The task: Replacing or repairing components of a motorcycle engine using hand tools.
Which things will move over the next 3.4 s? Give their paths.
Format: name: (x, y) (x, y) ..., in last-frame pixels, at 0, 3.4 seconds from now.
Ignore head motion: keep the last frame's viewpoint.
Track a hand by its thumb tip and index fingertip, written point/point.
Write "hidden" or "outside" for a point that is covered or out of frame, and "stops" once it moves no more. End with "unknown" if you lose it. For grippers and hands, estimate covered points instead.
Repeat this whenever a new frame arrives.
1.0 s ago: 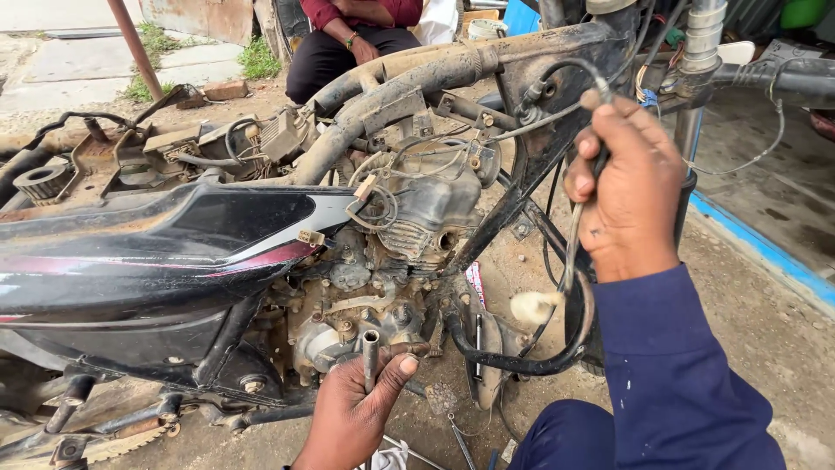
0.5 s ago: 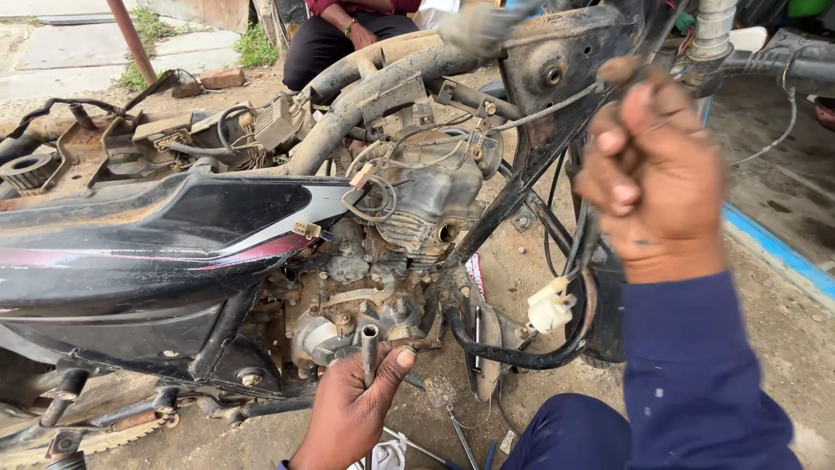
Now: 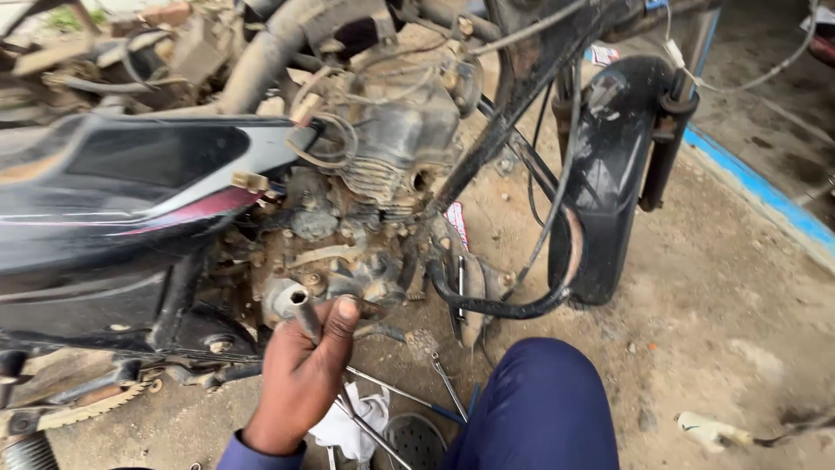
T-handle socket wrench: (339, 389) (512, 209)
left hand: (351, 306)/(345, 349) (407, 38)/(423, 52)
right hand: (815, 304)/(799, 303) (568, 330)/(573, 281)

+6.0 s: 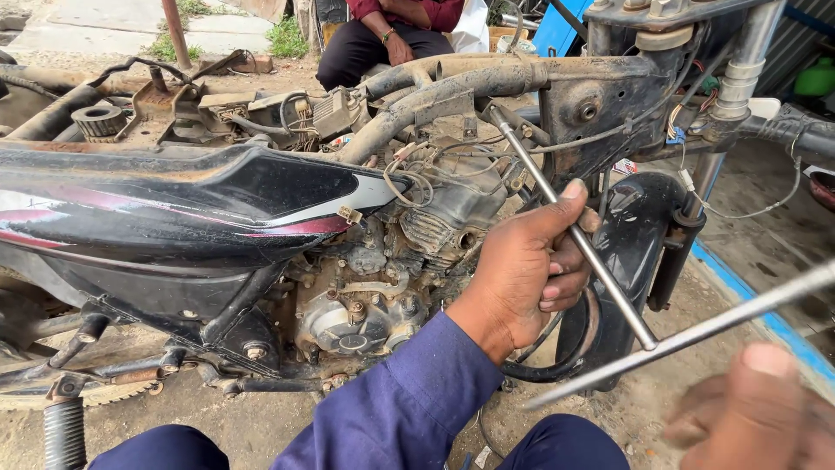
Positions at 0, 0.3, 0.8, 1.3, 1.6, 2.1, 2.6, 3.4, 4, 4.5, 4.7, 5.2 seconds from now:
T-handle socket wrench: (583, 244) (585, 244) (587, 248) (584, 249) (581, 255) (583, 248) (582, 242) (598, 252) (600, 251) (601, 254) (596, 253) (616, 262)
left hand: (571, 188)/(590, 234) (571, 187)/(593, 232) (571, 190)/(592, 233) (563, 190)/(590, 231) (562, 192)/(588, 235) (560, 194)/(589, 231) (561, 194)/(590, 231) (569, 195)/(598, 232) (573, 195)/(599, 227) (573, 193)/(600, 228) (574, 199)/(603, 234) (603, 216)/(633, 251)
right hand: (665, 395)/(682, 370) (653, 373)/(682, 337) (723, 365)/(691, 358) (685, 348)/(656, 380) (672, 355)/(745, 326) (639, 360)/(672, 343) (674, 333)/(659, 373) (675, 386)/(741, 357) (622, 362)/(697, 313) (637, 356)/(727, 293) (666, 317)/(648, 292) (652, 353)/(662, 306)

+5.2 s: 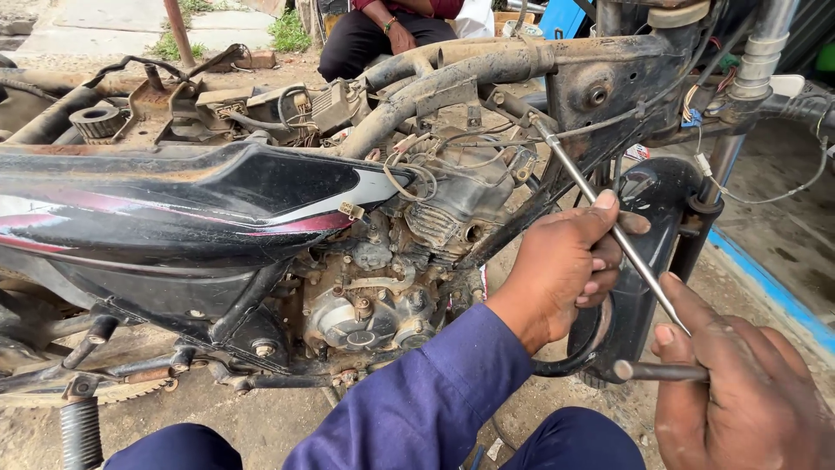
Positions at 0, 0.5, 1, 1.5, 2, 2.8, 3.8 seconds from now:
T-handle socket wrench: (624, 243) (628, 235) (643, 240) (648, 240) (640, 233) (638, 231) (632, 245)
left hand: (610, 195)/(642, 231) (600, 184)/(648, 220) (627, 197)/(656, 232) (621, 187)/(656, 224) (620, 191)/(652, 226) (620, 188)/(653, 220) (611, 194)/(642, 226)
right hand: (662, 336)/(673, 287) (699, 354)/(653, 273) (782, 333)/(780, 287) (764, 378)/(781, 339) (745, 341)/(763, 362) (713, 350)/(727, 358) (758, 349)/(747, 366)

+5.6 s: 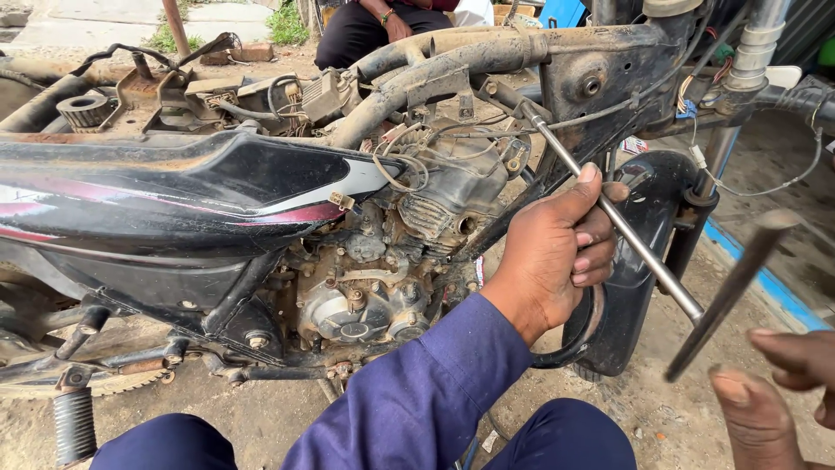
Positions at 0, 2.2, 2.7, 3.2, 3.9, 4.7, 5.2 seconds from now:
T-handle socket wrench: (622, 226) (521, 327) (562, 281) (477, 311) (419, 324) (402, 351) (399, 348)
left hand: (585, 167)/(623, 197) (425, 180)/(452, 203) (456, 131)/(478, 138) (464, 276)/(478, 292) (441, 287)/(453, 294) (437, 352)/(438, 356) (434, 349)/(426, 369)

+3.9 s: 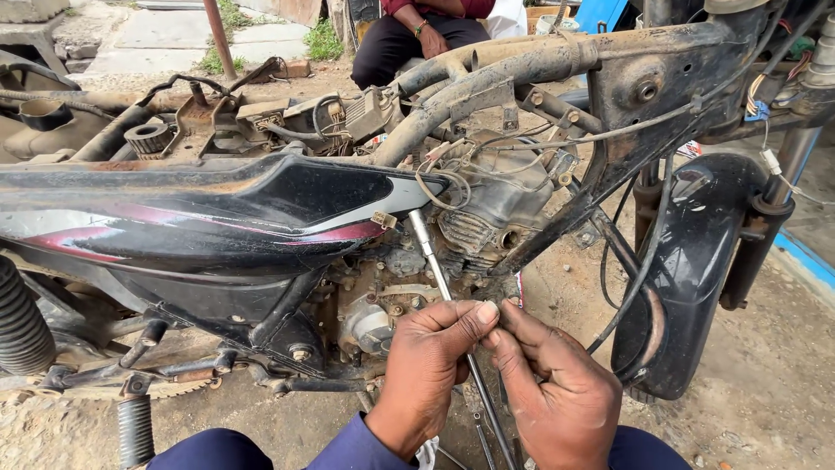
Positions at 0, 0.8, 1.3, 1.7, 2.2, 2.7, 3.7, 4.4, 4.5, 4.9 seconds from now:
T-handle socket wrench: (463, 346) (442, 369) (439, 366) (437, 364) (435, 363) (428, 365) (417, 344) (405, 323) stops
left hand: (486, 308)/(498, 314) (479, 372)/(480, 375) (475, 369)/(466, 388) (471, 366)/(468, 377) (467, 366)/(466, 370) (462, 363)/(462, 375) (397, 302)/(433, 335) (359, 276)/(433, 317) (354, 278)/(429, 318) (348, 279)/(415, 312)
right hand: (499, 335)/(515, 300) (513, 131)/(518, 124) (503, 131)/(512, 116) (509, 125)/(515, 118) (503, 112)/(524, 131) (506, 112)/(522, 137) (416, 393)/(433, 384) (395, 362)/(399, 349) stops

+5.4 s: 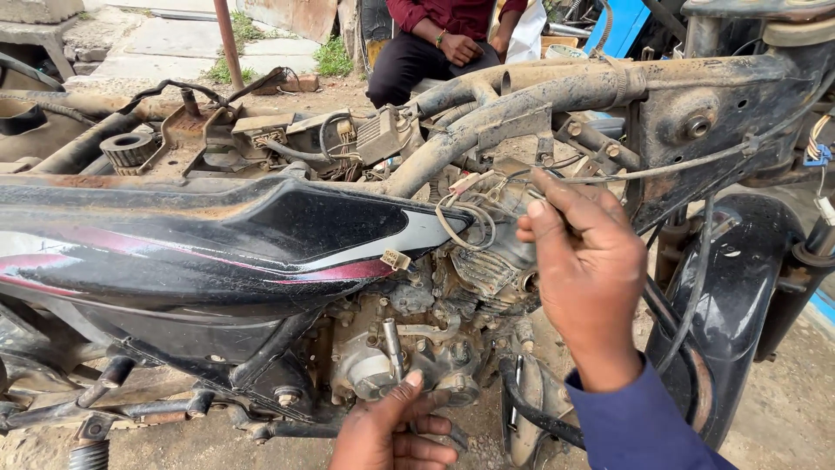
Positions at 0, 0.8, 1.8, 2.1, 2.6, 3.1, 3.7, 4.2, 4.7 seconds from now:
T-handle socket wrench: (404, 398) (406, 406) (408, 410) (405, 411) (410, 417) (432, 432) (436, 442) stops
left hand: (413, 370)/(439, 401) (419, 386)/(433, 412) (418, 386)/(433, 412) (416, 386)/(431, 410) (423, 391)/(440, 422) (446, 415)/(458, 448) (451, 421)/(460, 464) (452, 421)/(456, 460) (450, 419)/(455, 469)
right hand: (530, 209)/(533, 176) (485, 173)/(495, 170) (464, 163)/(495, 173) (457, 171)/(499, 194) (469, 170)/(497, 188) (463, 168)/(495, 170) (462, 162)/(493, 177) (472, 164)/(488, 171) (471, 172)/(493, 167)

